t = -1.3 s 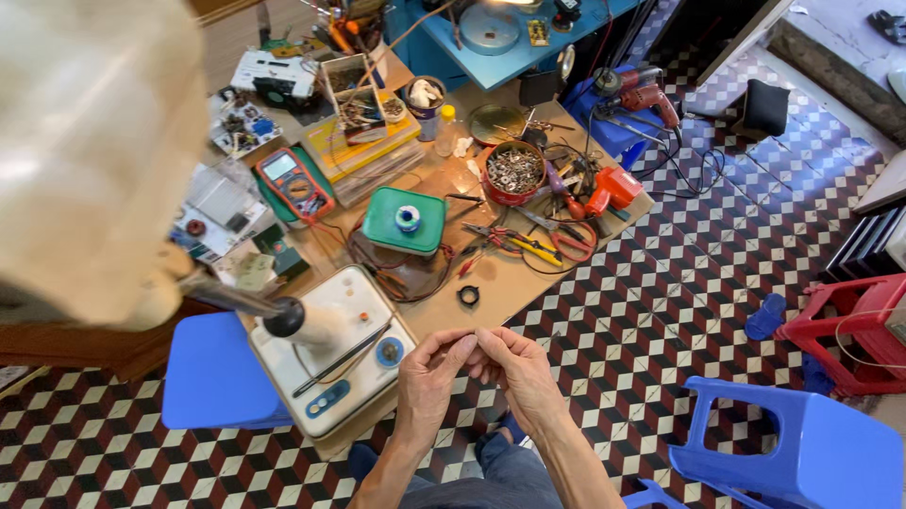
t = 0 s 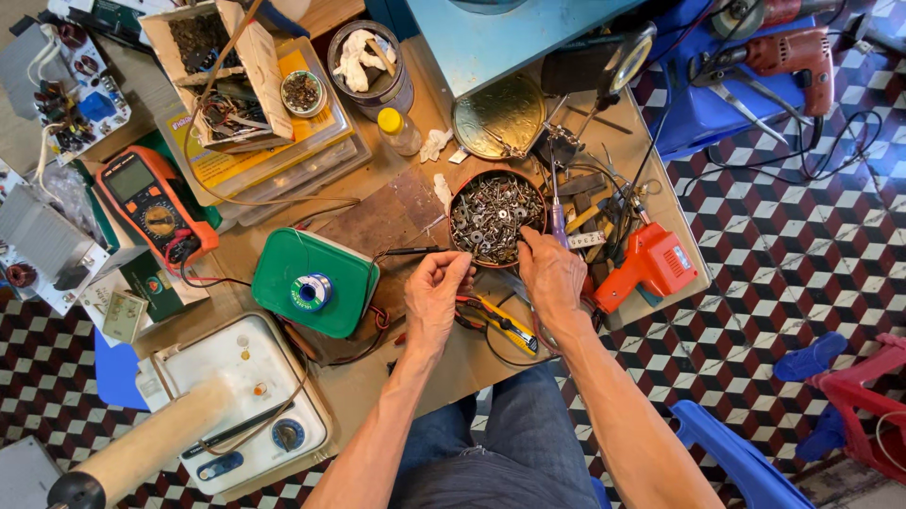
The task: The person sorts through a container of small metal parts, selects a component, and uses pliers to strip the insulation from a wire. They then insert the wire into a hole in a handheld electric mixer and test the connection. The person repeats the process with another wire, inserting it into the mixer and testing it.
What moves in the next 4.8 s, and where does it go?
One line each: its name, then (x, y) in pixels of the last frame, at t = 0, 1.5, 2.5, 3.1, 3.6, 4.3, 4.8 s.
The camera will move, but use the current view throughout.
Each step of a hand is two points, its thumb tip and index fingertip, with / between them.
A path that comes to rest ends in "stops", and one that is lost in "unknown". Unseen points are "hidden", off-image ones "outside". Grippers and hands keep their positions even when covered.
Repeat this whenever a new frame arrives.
left hand: (464, 260)/(465, 259) (485, 238)/(484, 234) (481, 233)/(481, 212) (482, 242)/(473, 209) (498, 245)/(496, 222) (498, 240)/(498, 228) (489, 239)/(493, 229)
right hand: (521, 244)/(525, 227) (522, 223)/(528, 213) (514, 242)/(520, 226) (512, 238)/(516, 231) (514, 237)/(512, 231) (513, 238)/(501, 247) (511, 236)/(500, 241)

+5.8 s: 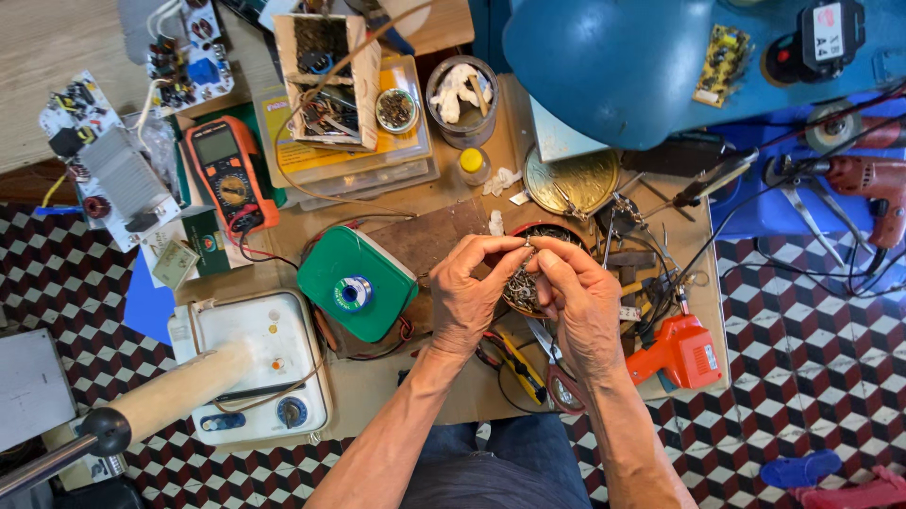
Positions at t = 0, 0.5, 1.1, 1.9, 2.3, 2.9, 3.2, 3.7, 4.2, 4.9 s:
small metal component: (529, 243) (528, 214) (538, 208) (540, 222) (543, 229) (543, 232) (542, 233) (540, 233) (540, 236) (419, 282)
left hand: (522, 252)/(515, 240) (522, 224)/(515, 216) (530, 223)/(528, 205) (527, 232)/(542, 224) (529, 236)/(543, 229) (528, 239)/(542, 232) (527, 240)/(541, 237) (526, 241)/(542, 236) (527, 245)/(541, 237) (412, 287)/(410, 280)
right hand: (548, 257)/(534, 241) (550, 233)/(537, 215) (552, 233)/(546, 210) (559, 246)/(548, 224) (561, 253)/(551, 232) (562, 258)/(549, 237) (561, 260)/(549, 239) (559, 264)/(547, 241) (560, 267)/(548, 243) (633, 334)/(617, 344)

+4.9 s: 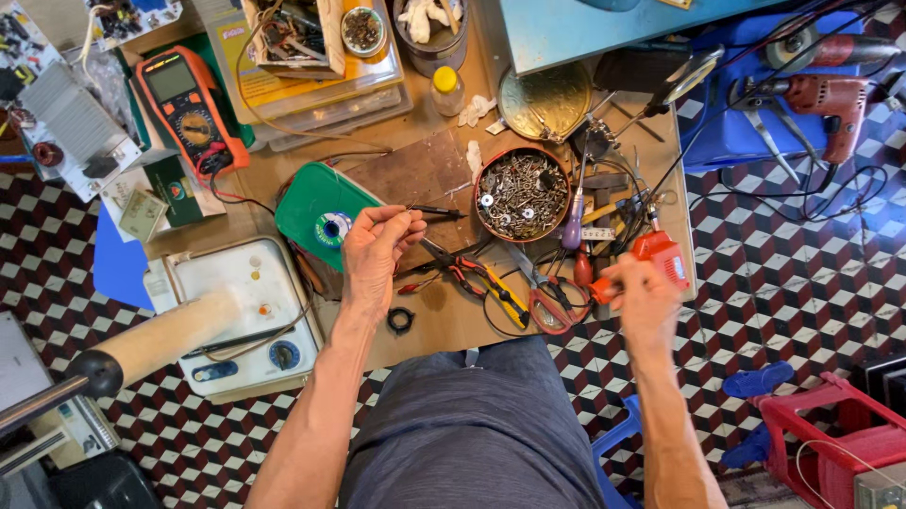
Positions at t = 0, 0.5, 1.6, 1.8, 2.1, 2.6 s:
small metal component: (409, 212) (425, 253) (436, 236) (438, 240) (442, 248) (438, 259)
red and black handled needle-nose pliers: (449, 262) (449, 262) (506, 301) (482, 304) (477, 305) (475, 320)
left hand: (402, 216)/(400, 210) (414, 259)/(418, 251) (420, 245)/(429, 240) (424, 250)/(431, 242) (429, 255)/(433, 246) (426, 267)/(439, 249)
right hand: (625, 259)/(608, 271) (482, 295)/(493, 266) (497, 318)/(504, 328) (484, 323)/(486, 294) (481, 321)/(483, 283) (483, 338)/(483, 291)

